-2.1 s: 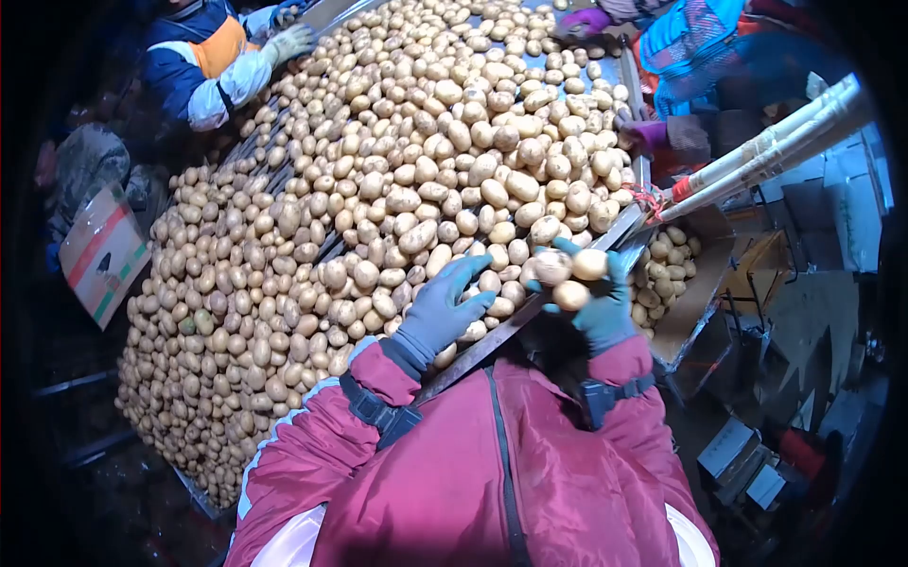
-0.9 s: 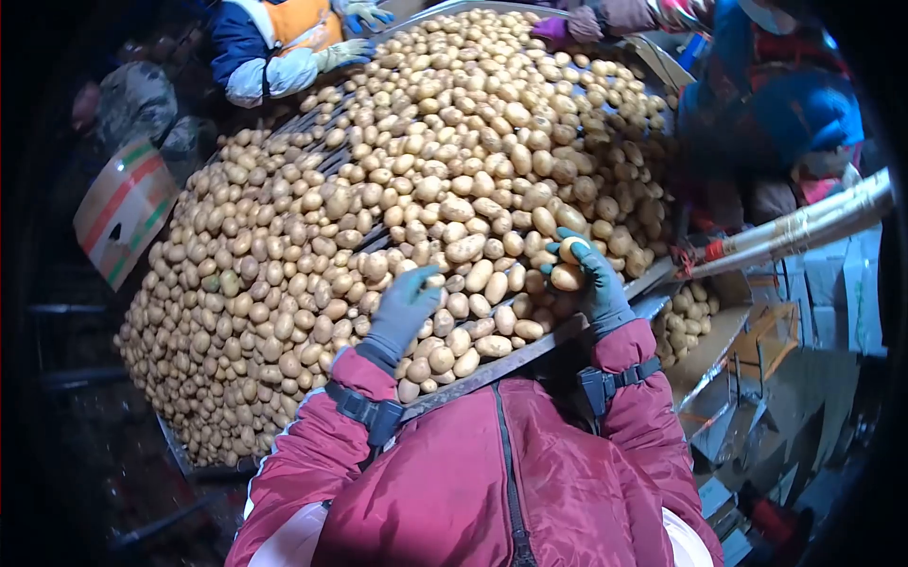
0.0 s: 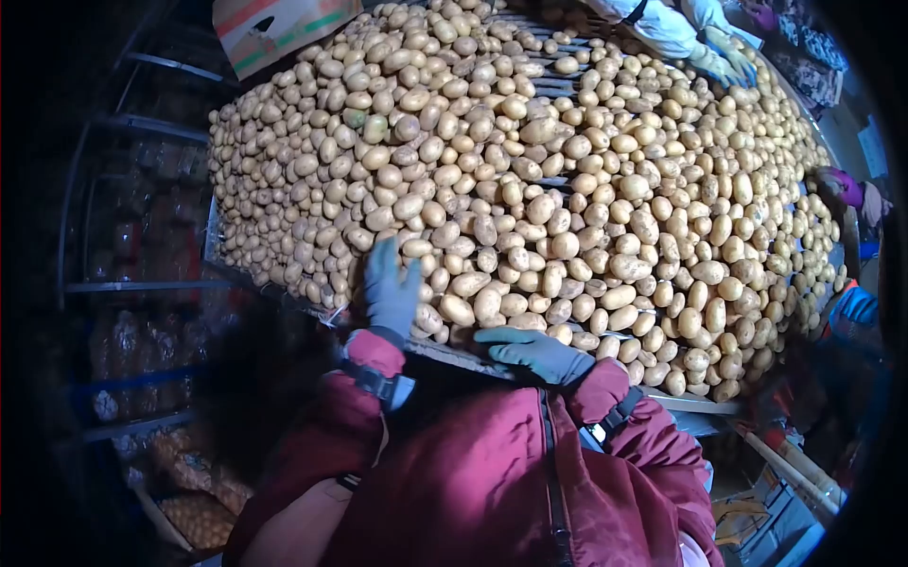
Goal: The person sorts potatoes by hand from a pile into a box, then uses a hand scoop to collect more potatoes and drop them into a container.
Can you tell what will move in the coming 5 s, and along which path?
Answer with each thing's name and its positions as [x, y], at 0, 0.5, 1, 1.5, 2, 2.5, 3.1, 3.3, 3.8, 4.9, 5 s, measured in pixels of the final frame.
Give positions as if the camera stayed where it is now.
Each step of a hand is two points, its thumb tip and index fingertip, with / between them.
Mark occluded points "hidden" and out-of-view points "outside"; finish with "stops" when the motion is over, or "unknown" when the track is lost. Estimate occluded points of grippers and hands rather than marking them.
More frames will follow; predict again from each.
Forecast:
oblong yellow potato: hidden hidden hidden hidden hidden hidden [600, 291] [619, 341] [637, 369] hidden hidden
left hand: [415, 263]/[393, 238] [493, 236]/[463, 210] [558, 255]/[551, 216] [400, 246]/[406, 234] [489, 291]/[500, 273] [534, 273]/[536, 242] [594, 316]/[611, 265] [613, 364]/[645, 318] [625, 360]/[634, 343] [583, 271]/[588, 258] [546, 212]/[548, 194]
right hand: [496, 355]/[480, 335] [487, 338]/[475, 309] [587, 290]/[581, 268] [616, 329]/[607, 314] [595, 382]/[590, 363] [602, 394]/[605, 377] [644, 338]/[632, 323] [642, 334]/[627, 311] [631, 383]/[638, 351] [669, 450]/[671, 436] [672, 411]/[671, 395]

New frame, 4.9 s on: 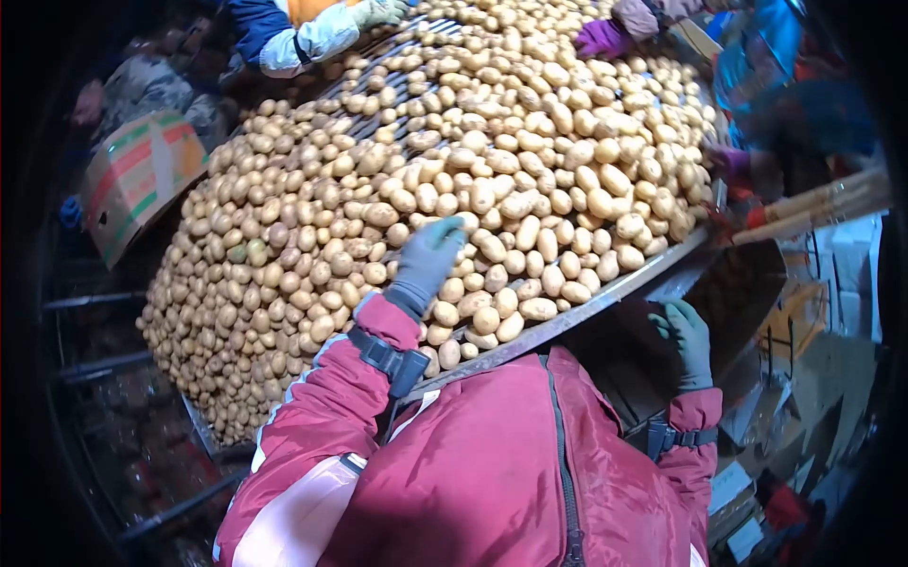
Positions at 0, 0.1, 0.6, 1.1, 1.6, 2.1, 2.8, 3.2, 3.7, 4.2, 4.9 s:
oval yellow potato: hidden hidden hidden hidden hidden hidden hidden hidden hidden [329, 285] [473, 326]
left hand: [463, 235]/[463, 224] [408, 217]/[402, 204] [497, 219]/[481, 186] [526, 145]/[492, 123] [352, 177]/[327, 166] [440, 204]/[415, 177] [401, 223]/[370, 209] [305, 309]/[279, 313] [417, 276]/[374, 253] [338, 284]/[324, 277] [378, 270]/[366, 255]
right hand: [672, 310]/[664, 299] [638, 277]/[627, 267] [479, 274]/[467, 267] [515, 193]/[501, 180] [591, 172]/[580, 166] [552, 210]/[538, 209] [526, 235]/[514, 234] [500, 250]/[488, 249] [467, 274]/[458, 273] [445, 303]/[437, 305] [460, 304]/[453, 321]

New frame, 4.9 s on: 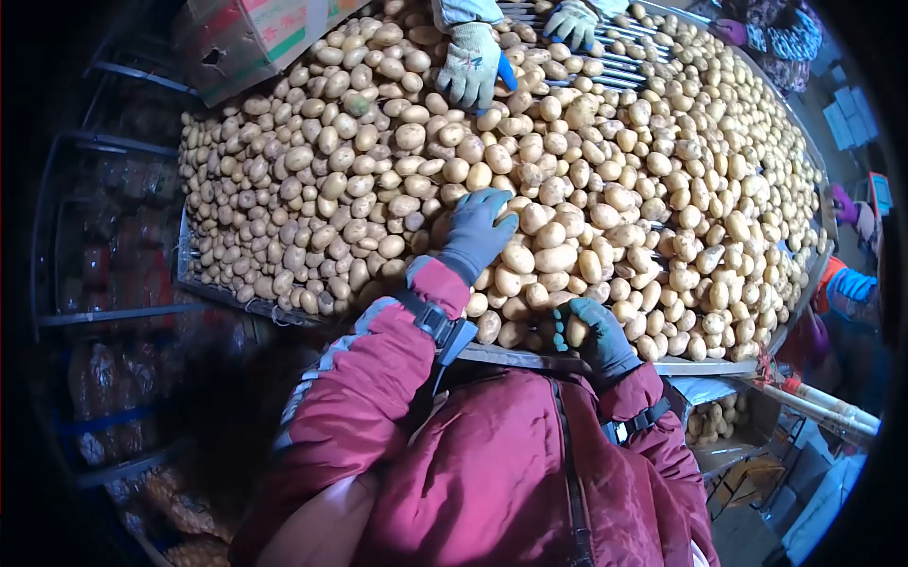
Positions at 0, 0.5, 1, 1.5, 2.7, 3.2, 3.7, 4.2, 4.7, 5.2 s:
oval yellow potato: [576, 330] [597, 341] [610, 346] [693, 451] hidden hidden hidden hidden hidden hidden
oval yellow potato: hidden hidden [607, 311] [715, 425] hidden hidden hidden hidden hidden hidden
left hand: [511, 219]/[506, 196] [506, 241]/[513, 227] [615, 325]/[625, 303] [664, 357]/[669, 347] [656, 345]/[659, 341] [593, 240]/[599, 206] [652, 253]/[653, 210] [659, 198]/[648, 161] [721, 174]/[697, 137] [644, 117]/[632, 89]
right hand: [579, 304]/[559, 314] [598, 312]/[579, 309] [625, 303]/[593, 311] [717, 434]/[710, 416] [735, 455]/[732, 439] [631, 317]/[623, 297] [615, 274]/[612, 248] [664, 255]/[664, 224] [695, 225]/[684, 206] [733, 191]/[735, 179]

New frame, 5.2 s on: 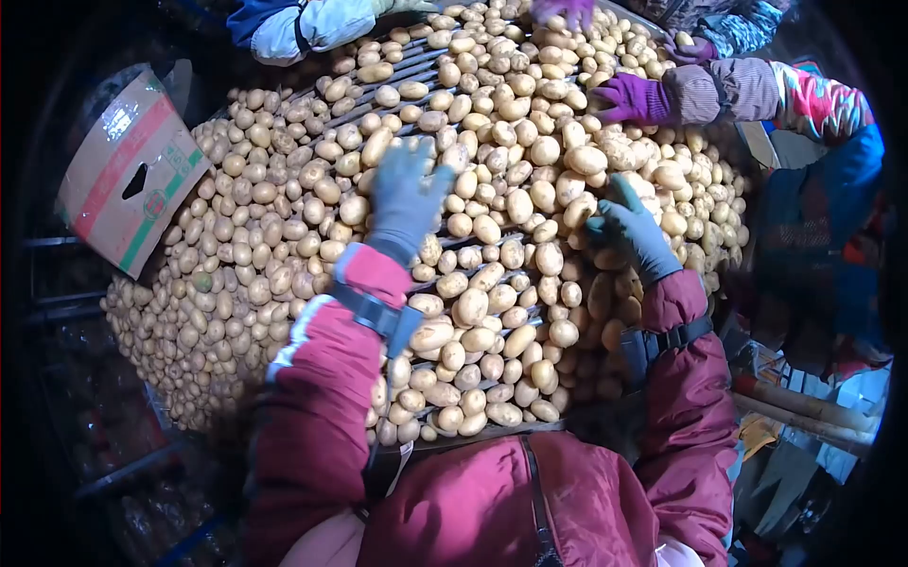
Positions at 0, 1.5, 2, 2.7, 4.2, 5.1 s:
white hand scoop: hidden hidden hidden [557, 401] [539, 367] [545, 374]
left hand: [450, 173]/[427, 142] [474, 367]/[478, 331] [469, 365]/[477, 329] [473, 357]/[490, 334] [379, 328]/[378, 301] [457, 357]/[476, 341]
right hand: [602, 204]/[608, 177] [594, 371]/[579, 361] [649, 476]/[645, 459] [507, 419]/[504, 416] [507, 397]/[507, 398] [514, 378]/[508, 376]

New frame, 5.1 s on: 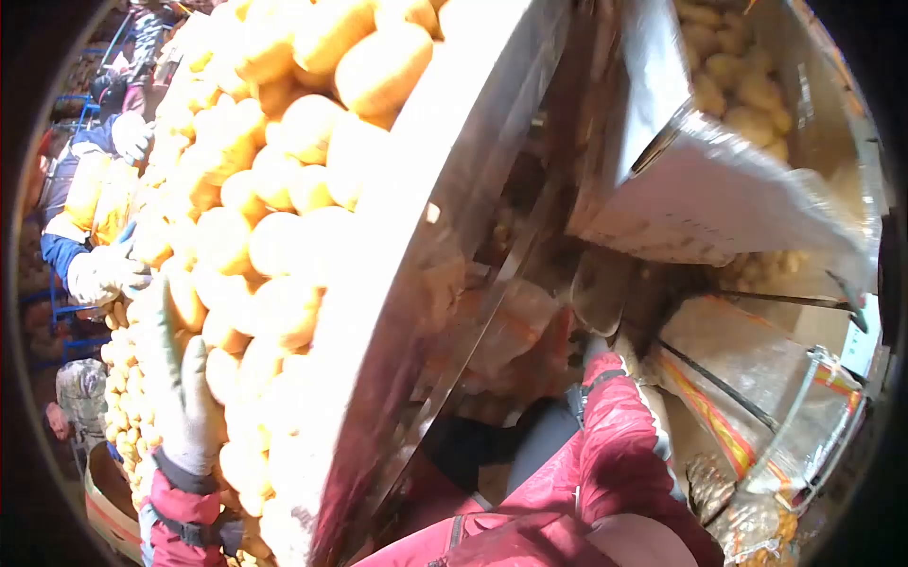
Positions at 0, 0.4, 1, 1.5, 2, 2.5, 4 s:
white hand scoop: [602, 292] [602, 332] [788, 460] [365, 154] [297, 29] outside [415, 39]
left hand: [203, 360]/[181, 314] [200, 341]/[157, 283] [203, 341]/[162, 275] [195, 343]/[156, 284] [178, 340]/[147, 287] [125, 269]/[117, 238] [148, 324]/[150, 300]
right hand: [573, 332]/[567, 336] [579, 379]/[566, 386] outside outside [156, 105]/[217, 123] outside outside

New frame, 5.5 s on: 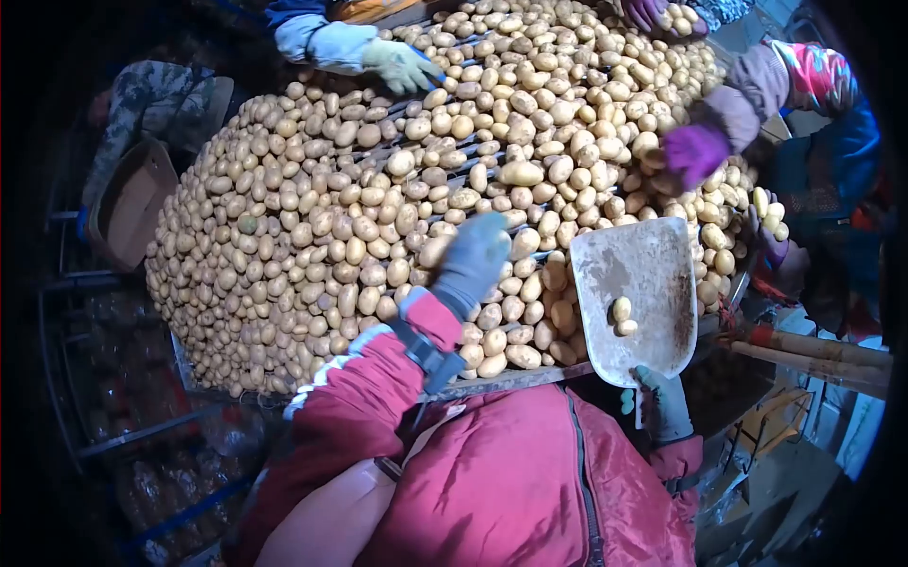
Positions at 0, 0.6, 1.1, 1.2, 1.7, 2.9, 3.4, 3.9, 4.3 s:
white hand scoop: [634, 299] [604, 309] [623, 295] [622, 285] [619, 271] [574, 298] stops
small yellow potato: [626, 327] [596, 344] [610, 325] [607, 314] [600, 313] [577, 346] stops
small yellow potato: [621, 309] [597, 325] [614, 305] [612, 296] [605, 291] [564, 333] [566, 330] stops
small yellow potato: hidden hidden hidden hidden hidden [548, 269] [564, 310] [569, 311] [575, 306]
small yellow potato: hidden hidden hidden hidden hidden [548, 308] [584, 326] [587, 321] [587, 315]
small yellow potato: hidden hidden hidden hidden hidden hidden [437, 172] [430, 218] [557, 303]
left hand: [509, 245]/[506, 222] [477, 221]/[471, 207] [480, 250]/[467, 221] [511, 259]/[499, 228] [473, 251]/[447, 221] [469, 229]/[461, 208] [449, 205]/[443, 185] [432, 223]/[429, 205] [454, 175]/[448, 160]
right hand: [643, 368]/[634, 360] [623, 377]/[619, 362] [627, 363]/[619, 353] [627, 352]/[618, 343] [624, 339]/[613, 336] [606, 362]/[601, 358] [605, 362]/[602, 353] [609, 360]/[604, 350] [608, 353]/[605, 340]

